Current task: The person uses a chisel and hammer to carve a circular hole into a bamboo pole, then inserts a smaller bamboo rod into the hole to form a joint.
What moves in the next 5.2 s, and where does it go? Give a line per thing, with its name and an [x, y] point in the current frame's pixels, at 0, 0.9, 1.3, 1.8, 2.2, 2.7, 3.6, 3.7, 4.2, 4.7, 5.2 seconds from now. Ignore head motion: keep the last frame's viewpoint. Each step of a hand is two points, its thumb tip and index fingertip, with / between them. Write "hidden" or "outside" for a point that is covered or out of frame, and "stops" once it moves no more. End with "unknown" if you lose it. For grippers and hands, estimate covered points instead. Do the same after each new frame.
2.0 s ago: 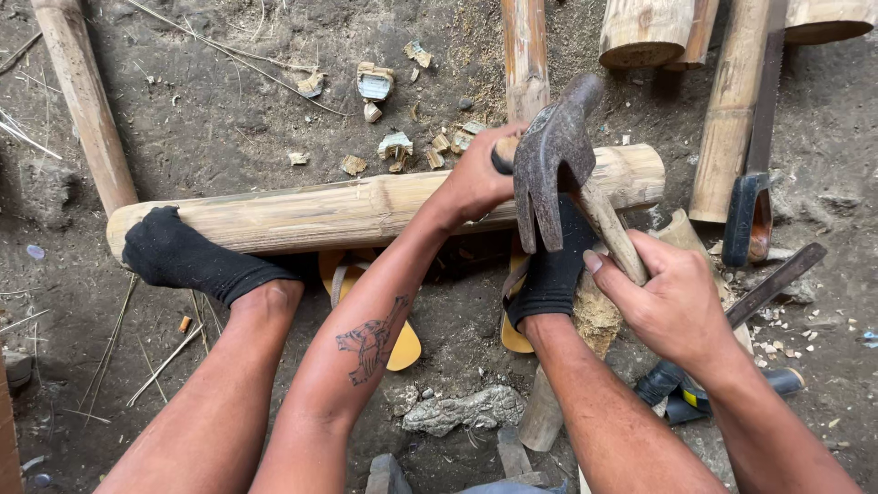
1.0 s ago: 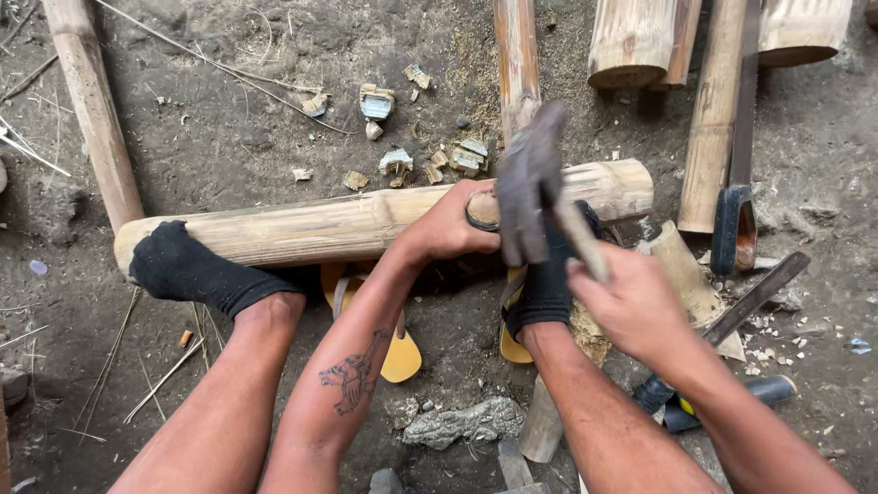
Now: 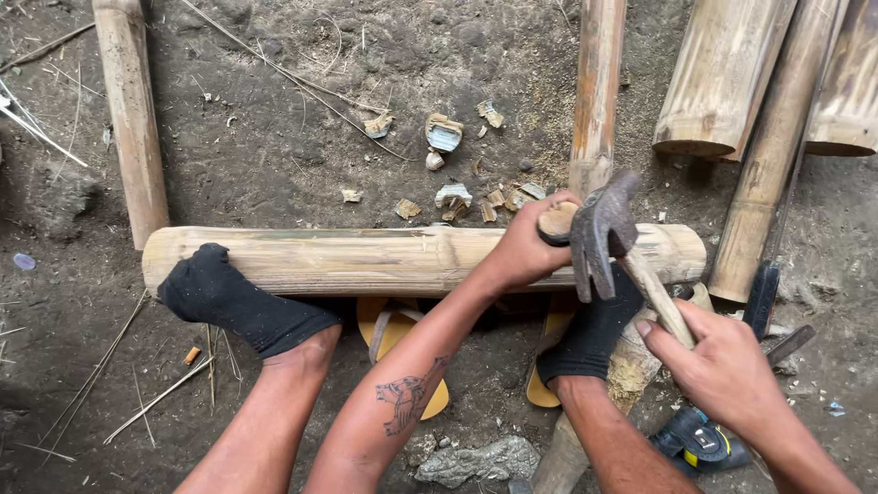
claw hammer with wooden handle: [624, 258] [618, 252] [635, 254] [667, 234] [587, 254] [581, 269] [595, 250] [592, 260] [616, 184] [618, 192] [618, 192]
round-handled chisel: [556, 224] [546, 253] [500, 203] [547, 212] [530, 226] [509, 243] [487, 219] [485, 216] [469, 200] [424, 183] [406, 201]
left hand: [593, 250]/[593, 221] [571, 290]/[582, 252] [541, 219]/[510, 168] [569, 237]/[563, 213] [563, 262]/[564, 222] [544, 270]/[538, 228] [541, 242]/[537, 211] [533, 246]/[527, 213] [502, 186]/[469, 164] [456, 178]/[416, 153] [418, 182]/[387, 160]
right hand: [640, 322]/[656, 331] [631, 319]/[642, 324] [655, 333]/[666, 341] [578, 271]/[578, 260] [624, 320]/[636, 326] [602, 329]/[610, 329] [605, 304]/[614, 305] [606, 302]/[619, 302] [612, 248]/[617, 224] [516, 245]/[509, 235] [519, 250]/[513, 238]

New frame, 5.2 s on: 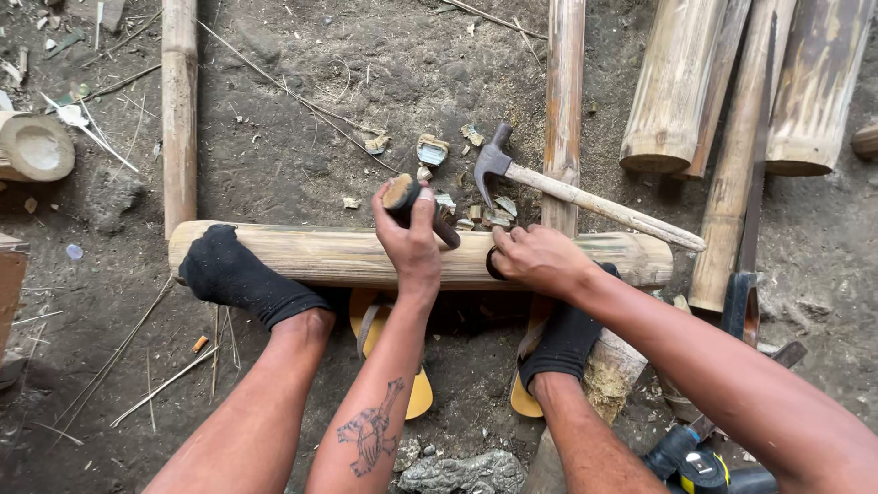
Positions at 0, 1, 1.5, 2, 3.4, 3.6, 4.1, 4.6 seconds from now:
round-handled chisel: [414, 209] [424, 215] [429, 215] [426, 211] [425, 207] [424, 209] [418, 204] [619, 228]
left hand: [425, 192]/[401, 176] [407, 186]/[399, 181] [404, 186]/[400, 181] [406, 183]/[402, 178] [405, 180]/[400, 176] [404, 182]/[399, 175] [388, 177]/[394, 173] [637, 221]/[628, 201]
right hand: [514, 262]/[509, 253] [512, 272]/[510, 264] [534, 217]/[534, 209] [518, 292]/[504, 273] [533, 294]/[521, 275] [526, 300]/[513, 271] [545, 240]/[545, 203] [630, 278]/[637, 240]

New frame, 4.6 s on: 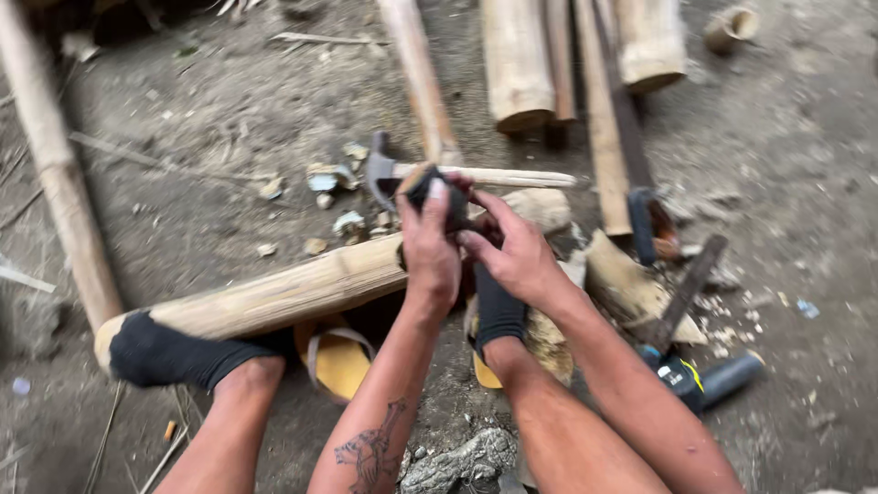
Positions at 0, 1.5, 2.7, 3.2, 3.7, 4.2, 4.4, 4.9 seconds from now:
round-handled chisel: [436, 199] [590, 225] hidden hidden hidden hidden hidden hidden
medium bamboo rod: [604, 123] [604, 123] [576, 39] [527, 8] outside outside [422, 12] [426, 18]
left hand: [439, 188]/[439, 174] [578, 227]/[577, 216] [600, 176]/[599, 192] [599, 94]/[575, 78] outside [435, 152]/[356, 36] [437, 185]/[363, 63] [434, 199]/[385, 93]
right hand: [469, 237]/[470, 203] [617, 217]/[618, 201] [663, 209]/[617, 200] [565, 306]/[565, 253] [421, 271]/[408, 220] [431, 238]/[413, 200] [432, 219]/[403, 173] unknown

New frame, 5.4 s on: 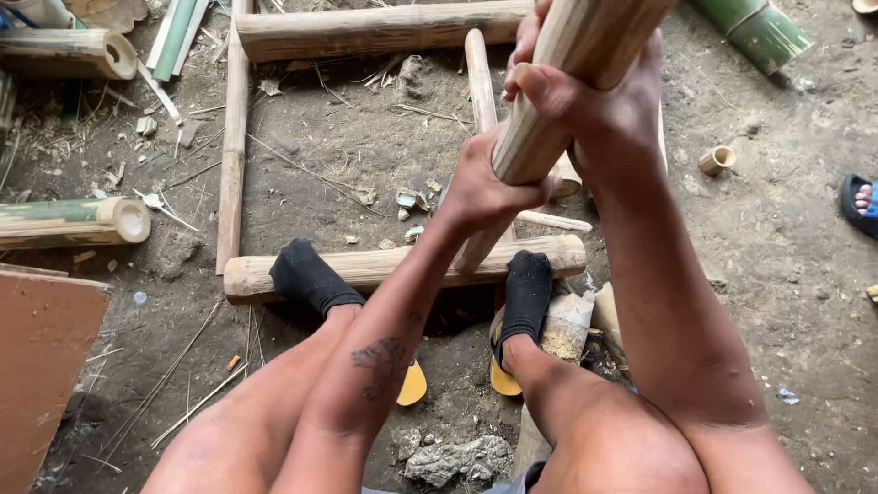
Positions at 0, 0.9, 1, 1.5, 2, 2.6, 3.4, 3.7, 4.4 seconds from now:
claw hammer with wooden handle: [549, 220] [549, 220] [549, 220] [549, 220] [549, 220] [549, 220] [602, 196] [660, 214] [660, 214]
H-shaped frame of thick bamboo poles: [391, 268] [391, 268] [391, 268] [391, 268] [391, 268] [391, 268] [481, 265] [490, 246] [560, 214]
medium bamboo rod: [535, 137] [519, 102] [537, 113] [524, 104] [578, 115] [556, 118] [432, 95] [342, 100] [304, 147]
left hand: [548, 185]/[545, 148] [519, 188]/[489, 148] [531, 206]/[521, 169] [541, 189]/[493, 155] [545, 212]/[521, 165] [517, 252]/[467, 219] [493, 267]/[460, 256] [496, 265]/[471, 262] [488, 263]/[464, 251]
right hand: [542, 82]/[549, 21] [481, 144]/[489, 59] [484, 135]/[509, 79] [471, 135]/[477, 88] [532, 110]/[577, 57] [595, 148]/[576, 126] [585, 246]/[591, 244] [577, 215]/[603, 192] [487, 175]/[491, 169]

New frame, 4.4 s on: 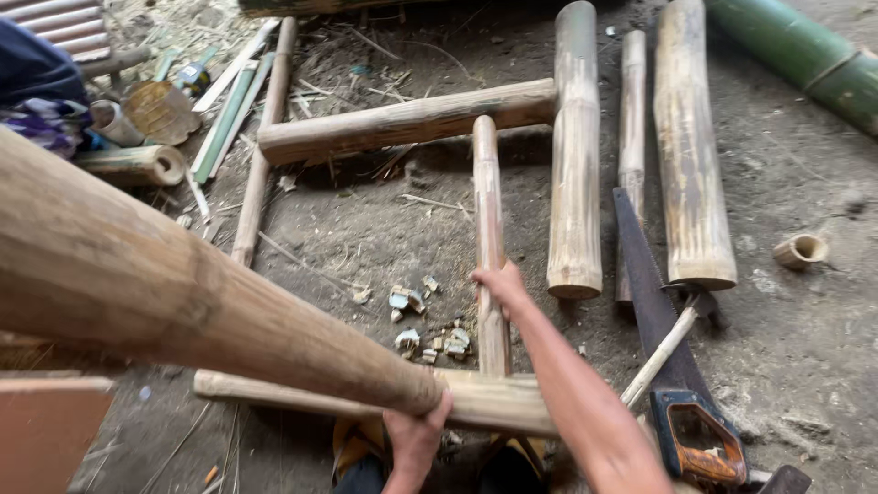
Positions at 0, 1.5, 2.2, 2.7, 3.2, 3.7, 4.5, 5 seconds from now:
H-shaped frame of thick bamboo poles: [473, 398] [501, 253] [563, 270] [517, 271] [474, 271] [461, 286] [312, 276] [320, 356]
medium bamboo rod: [206, 302] [276, 155] [289, 219] [245, 124] [335, 45] [377, 85] stops
left hand: [450, 401]/[427, 382] [375, 242]/[341, 233] [395, 279]/[364, 284] [370, 204]/[351, 201] [415, 168]/[393, 159] [454, 227]/[447, 239] [360, 221]/[343, 207] [364, 321]/[362, 315]
right hand: [472, 278]/[482, 268] [613, 239]/[619, 248] [706, 240]/[771, 220] [755, 344]/[759, 340] [680, 411]/[708, 404] [637, 407]/[669, 415] [342, 398]/[376, 398] [399, 399]/[394, 331]

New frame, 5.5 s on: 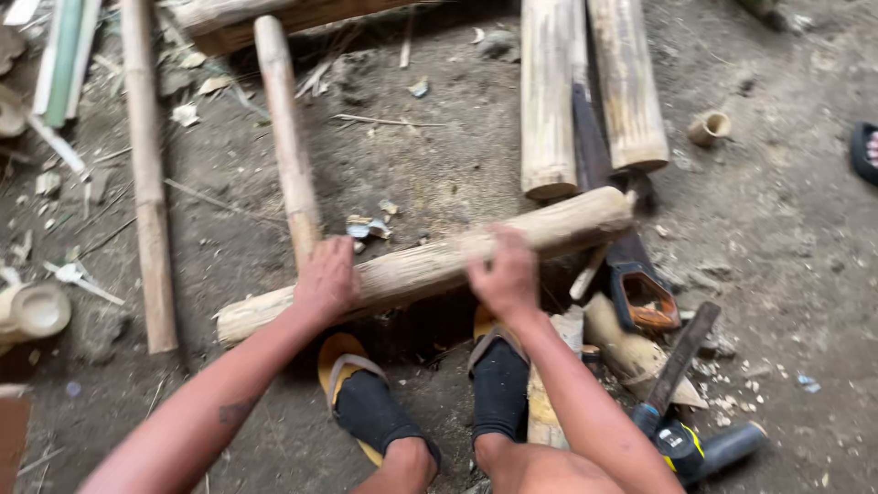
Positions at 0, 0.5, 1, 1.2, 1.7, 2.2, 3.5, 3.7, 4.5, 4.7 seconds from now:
claw hammer with wooden handle: [593, 268] [602, 222] [630, 220] [613, 251] stops
H-shaped frame of thick bamboo poles: [405, 272] [418, 267] [403, 278] [417, 281] [365, 293] [344, 305] [343, 308] [339, 306] [369, 326] [369, 326]
long thin bamboo rod: [147, 172] [147, 172] [147, 172] [147, 172] [147, 172] [147, 172] [147, 172] [147, 172] [139, 221] [225, 217]
left hand: [350, 270]/[344, 242] [500, 271]/[494, 208] [490, 281]/[490, 230] [438, 261]/[437, 242] [321, 272]/[287, 269] [321, 280]/[293, 280] [313, 364]/[298, 295] [318, 363]/[299, 304] [202, 330]/[185, 337] [297, 352]/[290, 372]
right hand: [470, 255]/[493, 224] [582, 266]/[607, 262] [601, 270]/[629, 256] [541, 266]/[566, 232] [342, 231]/[367, 228] [280, 241]/[306, 216] [345, 241]/[362, 224] [377, 280]/[392, 282] [268, 319]/[274, 307] [286, 305]/[290, 301]

